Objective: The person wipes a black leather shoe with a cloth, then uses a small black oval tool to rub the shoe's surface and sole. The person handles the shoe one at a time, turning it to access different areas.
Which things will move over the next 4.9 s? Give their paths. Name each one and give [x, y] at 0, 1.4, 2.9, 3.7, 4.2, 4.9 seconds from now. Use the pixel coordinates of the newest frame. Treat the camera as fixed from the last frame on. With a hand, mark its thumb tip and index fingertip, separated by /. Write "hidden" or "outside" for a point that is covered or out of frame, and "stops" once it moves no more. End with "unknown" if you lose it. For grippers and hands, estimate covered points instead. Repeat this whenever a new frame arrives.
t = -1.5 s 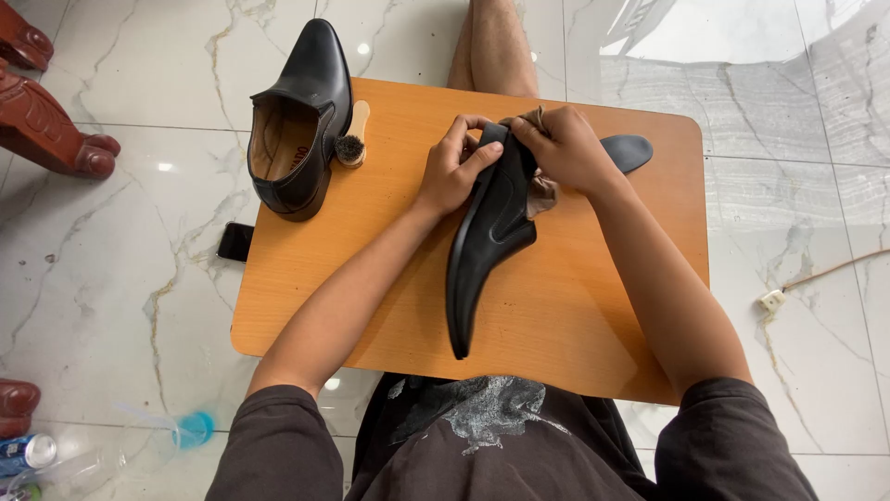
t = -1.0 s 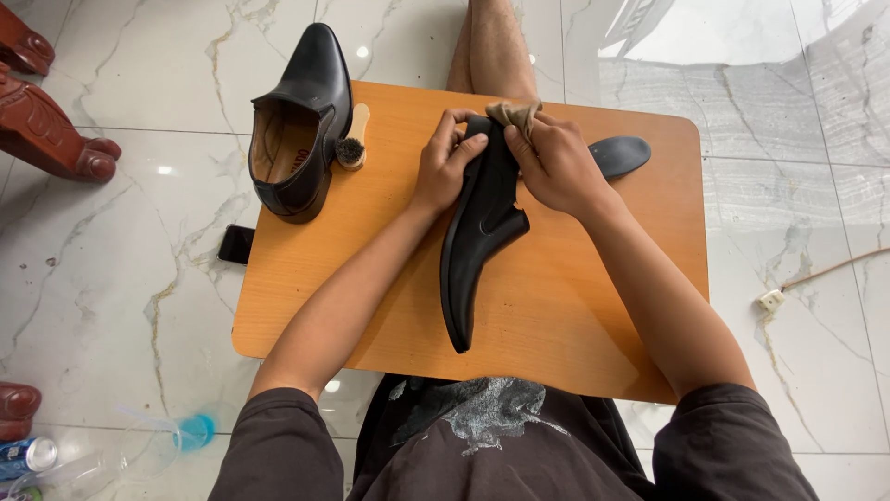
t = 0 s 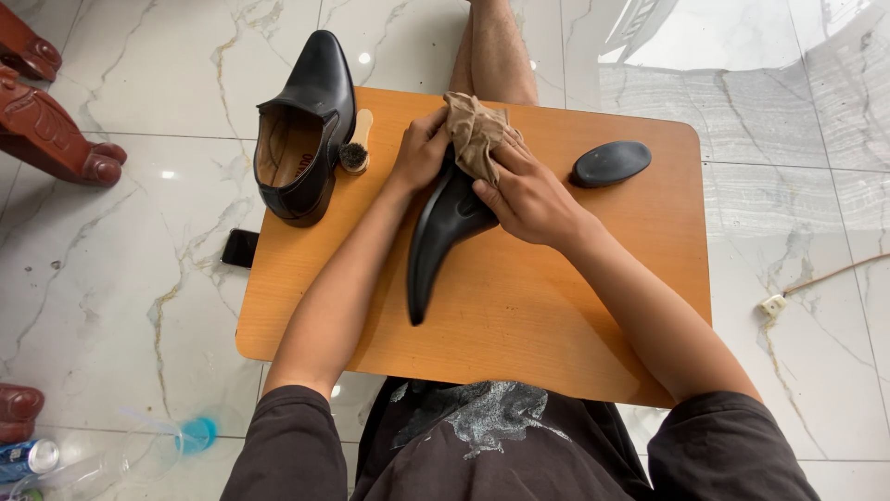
black leather shoe: [452, 223] [456, 221] [447, 220] [438, 240] [451, 226] [471, 256]
tan cloth: [478, 135] [503, 169] [488, 186] [467, 192] [495, 160] [500, 180]
left hand: [456, 117]/[466, 112] [473, 123]/[485, 112] [457, 117]/[468, 100] [468, 127]/[481, 111] [471, 137]/[485, 123] [484, 126]/[499, 107]
right hand: [476, 182]/[468, 152] [486, 229]/[486, 196] [468, 252]/[462, 207] [469, 239]/[457, 214] [491, 205]/[490, 179] [500, 220]/[492, 197]

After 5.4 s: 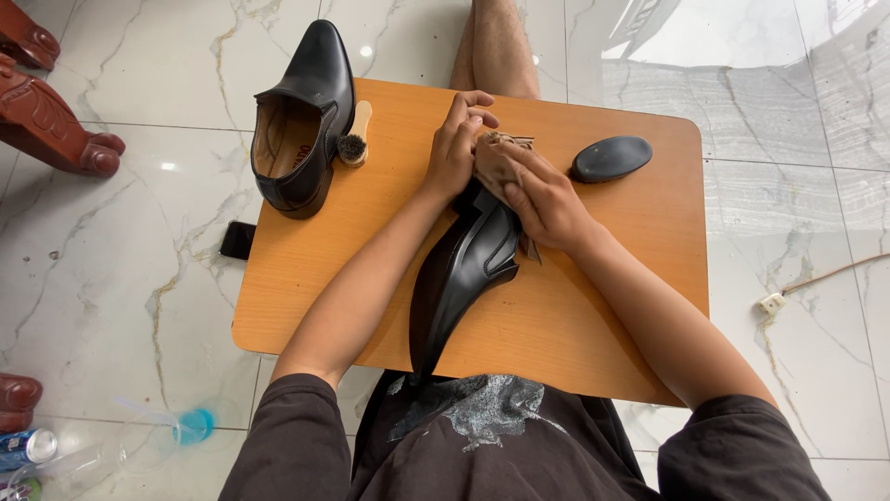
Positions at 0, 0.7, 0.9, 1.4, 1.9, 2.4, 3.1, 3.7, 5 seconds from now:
black leather shoe: [467, 257] [432, 298] [435, 291] [445, 247] [450, 238] [451, 233] [456, 235] [443, 281] [472, 114]
tan cloth: [498, 164] [491, 187] [493, 187] [495, 168] [491, 155] [493, 139] [490, 144] [476, 169] [439, 196]
left hand: [473, 117]/[486, 100] [480, 114]/[497, 114] [470, 162]/[484, 173] [464, 207]/[503, 146] [482, 173]/[485, 112] [469, 142]/[488, 139] [471, 142]/[486, 137] [454, 128]/[463, 120] [427, 101]/[434, 98]
right hand: [503, 193]/[494, 169] [455, 234]/[468, 231] [472, 220]/[482, 222] [514, 179]/[509, 162] [511, 183]/[498, 151] [483, 193]/[504, 124] [494, 184]/[491, 137] [451, 264]/[430, 221] [439, 339]/[411, 261]

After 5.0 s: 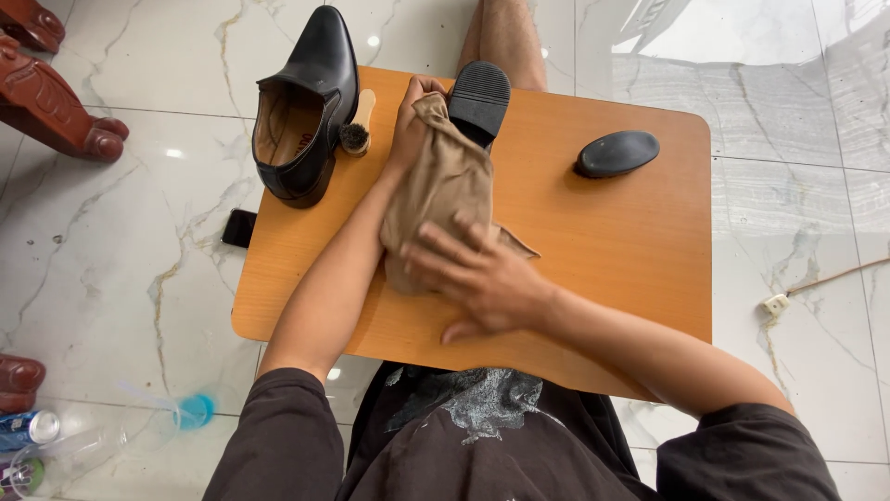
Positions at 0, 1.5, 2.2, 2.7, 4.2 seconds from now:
black leather shoe: [477, 111] [480, 140] [493, 136] [492, 128] [497, 272]
tan cloth: [442, 192] [501, 160] [494, 194] [490, 189] [544, 208]
left hand: [432, 97]/[439, 94] [451, 166]/[469, 104] [463, 164]/[470, 169] [469, 136]/[470, 160] [505, 241]/[489, 231]
right hand: [439, 335]/[413, 256] [466, 272]/[466, 255] [458, 285]/[457, 272] [459, 305]/[462, 289] [531, 174]/[565, 186]

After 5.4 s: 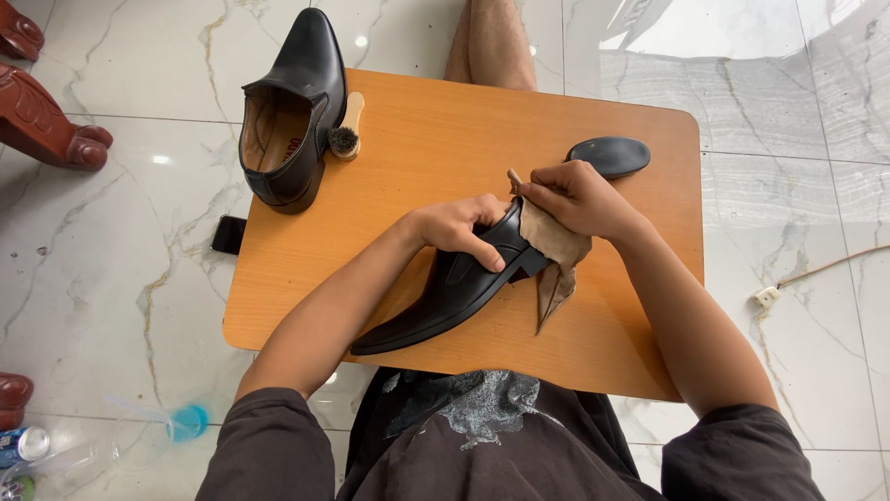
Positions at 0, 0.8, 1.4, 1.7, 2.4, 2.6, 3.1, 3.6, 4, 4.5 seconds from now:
black leather shoe: [459, 285] [454, 278] [455, 290] [454, 289] [491, 223] [447, 279] [469, 251] [446, 278] [487, 201] [474, 172]
tan cloth: [553, 244] [561, 249] [562, 261] [559, 260] [531, 162] [538, 226] [508, 296] [501, 215] [521, 253] [469, 198]
left hand: [497, 270]/[493, 257] [487, 260]/[468, 231] [489, 276]/[476, 254] [484, 276]/[475, 253] [477, 270]/[462, 257] [435, 316]/[430, 308] [432, 328]/[436, 318] [416, 295]/[422, 291] [472, 266]/[474, 258] [474, 231]/[480, 215]
right hand: [522, 188]/[542, 208] [536, 191]/[525, 206] [536, 195]/[535, 202] [533, 198]/[526, 211] [543, 146]/[538, 168] [539, 151]/[537, 170] [416, 367]/[438, 356] [513, 167]/[537, 181] [422, 281]/[452, 284] [458, 210]/[483, 199]

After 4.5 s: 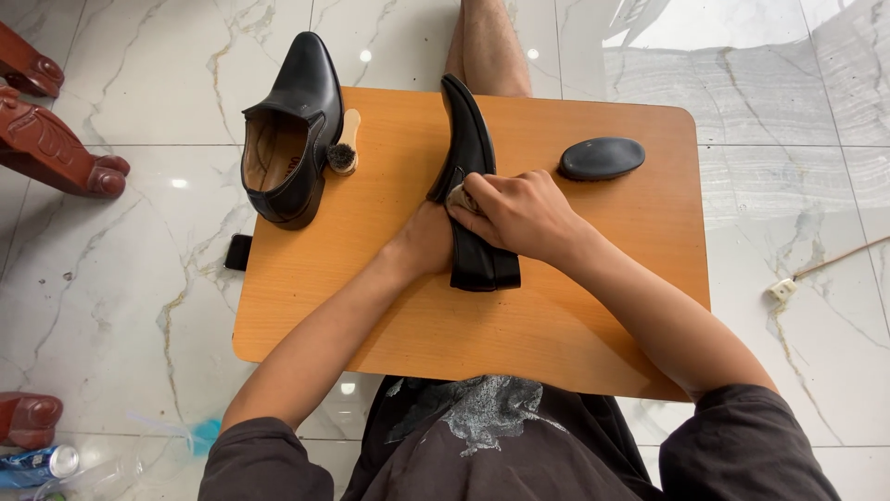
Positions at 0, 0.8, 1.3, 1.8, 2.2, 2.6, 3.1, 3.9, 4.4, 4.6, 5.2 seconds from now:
black leather shoe: [470, 174] [464, 175] [473, 194] [459, 192] [478, 209] [478, 209] [474, 212] [475, 206] [500, 194] [521, 200] [431, 229]
tan cloth: [463, 199] [472, 205] [478, 208] [482, 154] [479, 167] [493, 162] [479, 176] [487, 182] [520, 159] [524, 158] [483, 217]
left hand: [474, 232]/[478, 215] [480, 241]/[482, 221] [485, 265]/[487, 227] [486, 273]/[491, 226] [478, 265]/[485, 224] [473, 265]/[483, 229] [495, 259]/[511, 227] [492, 249]/[497, 228] [442, 195]/[435, 206] [418, 150]/[420, 152] [425, 164]/[430, 156]
right hand: [454, 211]/[478, 200] [464, 258]/[473, 243] [474, 215]/[495, 206] [463, 134]/[495, 133] [468, 138]/[499, 141] [492, 120]/[518, 125] [472, 144]/[498, 130] [483, 161]/[498, 124] [511, 145]/[543, 106] [513, 151]/[529, 120] [490, 167]/[484, 155]

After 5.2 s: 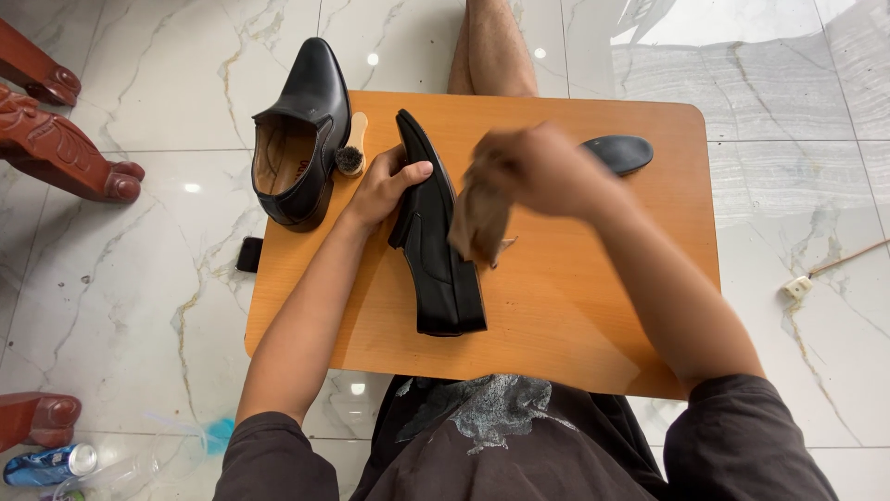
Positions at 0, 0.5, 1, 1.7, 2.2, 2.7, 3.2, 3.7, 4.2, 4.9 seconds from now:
black leather shoe: [434, 230] [436, 232] [431, 229] [437, 215] [452, 207] [451, 204] [449, 209] [451, 215] [444, 242] [444, 248]
tan cloth: [481, 216] [738, 64] [678, 142] stops
black oval shoe brush: [620, 154] [620, 154] [620, 154] [473, 172] [522, 168] [497, 169] [489, 173] [503, 152] [497, 150] [504, 145]
left hand: [426, 166]/[432, 158] [428, 165]/[432, 159] [422, 165]/[429, 153] [426, 147]/[448, 132] [452, 133]/[469, 128] [450, 129]/[468, 126] [452, 155]/[468, 121] [459, 169]/[452, 85] [470, 165]/[491, 146] [476, 176]/[496, 154]
right hand: [489, 167]/[483, 155] [794, 42]/[787, 46] [663, 146]/[674, 68] [464, 172]/[473, 164] [531, 168]/[533, 142] [506, 164]/[514, 130] [491, 182]/[503, 132] [496, 173]/[514, 125] [507, 165]/[518, 117] [509, 157]/[519, 116]

